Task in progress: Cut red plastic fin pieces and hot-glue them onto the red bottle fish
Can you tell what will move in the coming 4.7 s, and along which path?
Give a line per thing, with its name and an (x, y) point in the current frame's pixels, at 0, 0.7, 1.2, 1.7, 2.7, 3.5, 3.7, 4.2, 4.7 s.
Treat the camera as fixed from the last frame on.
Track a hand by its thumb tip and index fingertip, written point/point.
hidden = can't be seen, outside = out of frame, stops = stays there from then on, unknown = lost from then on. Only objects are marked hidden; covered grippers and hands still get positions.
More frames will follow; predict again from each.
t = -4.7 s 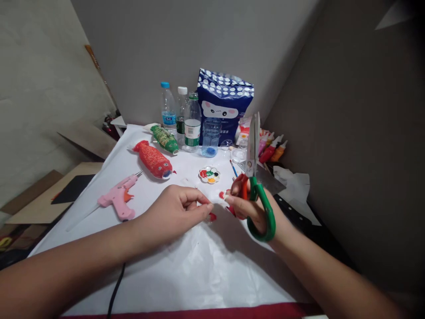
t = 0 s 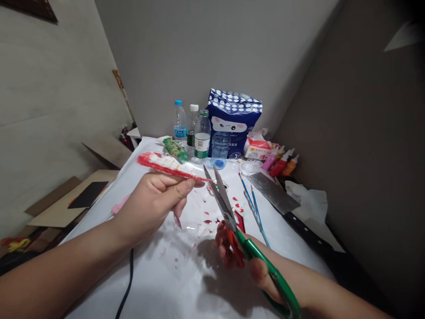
long red and white painted plastic strip: (171, 167) (179, 173) (180, 174) (185, 169) (188, 172) (192, 176) (192, 177) (190, 173) (191, 178)
left hand: (195, 182)/(182, 212) (200, 188)/(204, 201) (198, 189)/(192, 207) (199, 190)/(194, 204) (201, 193)/(198, 214) (206, 198)/(205, 218) (207, 198)/(205, 219) (204, 198)/(202, 218) (196, 180)/(184, 211)
right hand: (257, 263)/(224, 260) (266, 260)/(222, 267) (267, 267)/(226, 266) unknown

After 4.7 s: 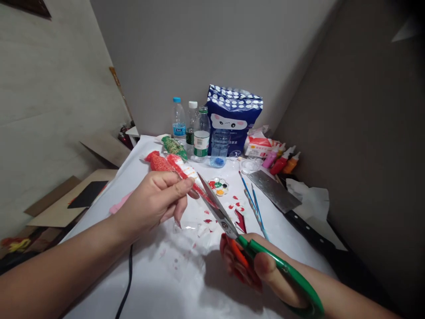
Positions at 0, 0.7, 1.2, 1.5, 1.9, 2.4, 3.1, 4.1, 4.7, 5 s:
long red and white painted plastic strip: (190, 177) (189, 183) (189, 186) (189, 188) (194, 191) (195, 189) (199, 189) (198, 195) (202, 185) (201, 185)
left hand: (196, 179)/(183, 212) (198, 187)/(197, 222) (200, 189)/(203, 224) (200, 190)/(202, 227) (205, 197)/(204, 232) (205, 194)/(202, 233) (201, 190)/(196, 225) (199, 194)/(190, 230) (208, 193)/(199, 216) (207, 194)/(196, 216)
right hand: (266, 255)/(242, 273) (271, 262)/(223, 273) (273, 261)/(242, 276) (270, 259)/(249, 273) (272, 260)/(231, 269) (265, 262)/(245, 262) (275, 257)/(223, 262) (281, 259)/(245, 268) (253, 250)/(221, 264) (258, 252)/(223, 266)

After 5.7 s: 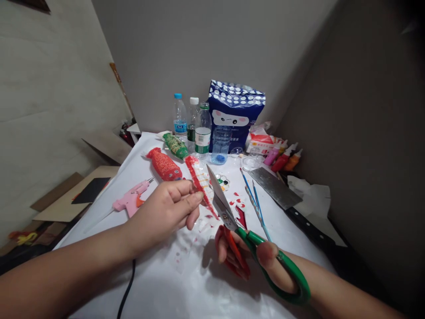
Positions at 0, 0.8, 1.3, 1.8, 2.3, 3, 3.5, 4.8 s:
long red and white painted plastic strip: (201, 183) (201, 185) (202, 188) (204, 191) (204, 192) (204, 193) (202, 198) (208, 190)
left hand: (206, 194)/(193, 221) (205, 194)/(191, 218) (205, 193)/(191, 214) (208, 200)/(198, 219) (209, 198)/(199, 216) (200, 190)/(189, 202) (198, 188)/(186, 206) (202, 187)/(194, 210)
right hand: (277, 246)/(223, 267) (273, 253)/(242, 259) (267, 253)/(245, 259) (266, 257)/(229, 253) (266, 252)/(244, 256) (267, 245)/(249, 259) (266, 248)/(246, 267) (277, 251)/(220, 281)

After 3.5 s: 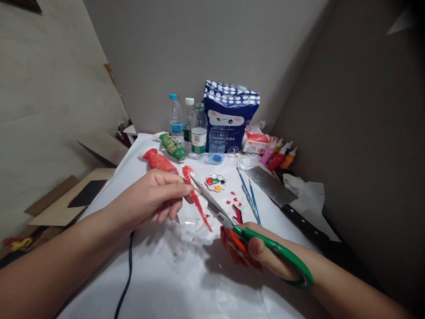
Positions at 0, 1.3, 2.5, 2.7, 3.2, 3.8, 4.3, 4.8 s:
long red and white painted plastic strip: (197, 197) (203, 189) (202, 193) (204, 193) (204, 194) (206, 195) (203, 194) (208, 187)
left hand: (194, 187)/(182, 205) (197, 186)/(189, 209) (187, 173)/(178, 202) (186, 174)/(179, 200) (184, 173)/(179, 194) (185, 175)/(179, 198) (179, 183)/(185, 191) (197, 192)/(196, 202)
right hand: (258, 243)/(241, 263) (269, 245)/(217, 278) (278, 246)/(225, 270) (276, 245)/(230, 270) (276, 251)/(226, 272) (257, 256)/(230, 276) (263, 257)/(235, 275) (258, 238)/(229, 273)

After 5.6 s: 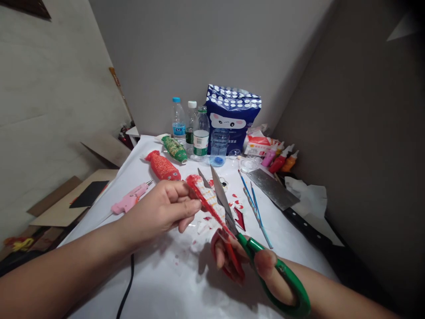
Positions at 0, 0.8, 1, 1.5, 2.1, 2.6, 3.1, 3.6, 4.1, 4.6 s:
long red and white painted plastic strip: (209, 202) (209, 205) (209, 206) (209, 200) (208, 209) (206, 213) (205, 214) (205, 220) (200, 216) (202, 212)
left hand: (206, 202)/(197, 216) (204, 205)/(202, 213) (204, 205)/(202, 214) (202, 194)/(197, 207) (199, 197)/(181, 215) (199, 198)/(184, 216) (198, 198)/(180, 215) (198, 200)/(188, 218) (197, 195)/(190, 213) (197, 194)/(183, 210)
right hand: (275, 254)/(221, 275) (272, 255)/(250, 264) (271, 255)/(250, 264) (266, 253)/(243, 263) (275, 258)/(238, 267) (280, 266)/(230, 264) (269, 260)/(244, 262) (249, 266)/(250, 265) (283, 262)/(234, 271) (282, 248)/(233, 274)

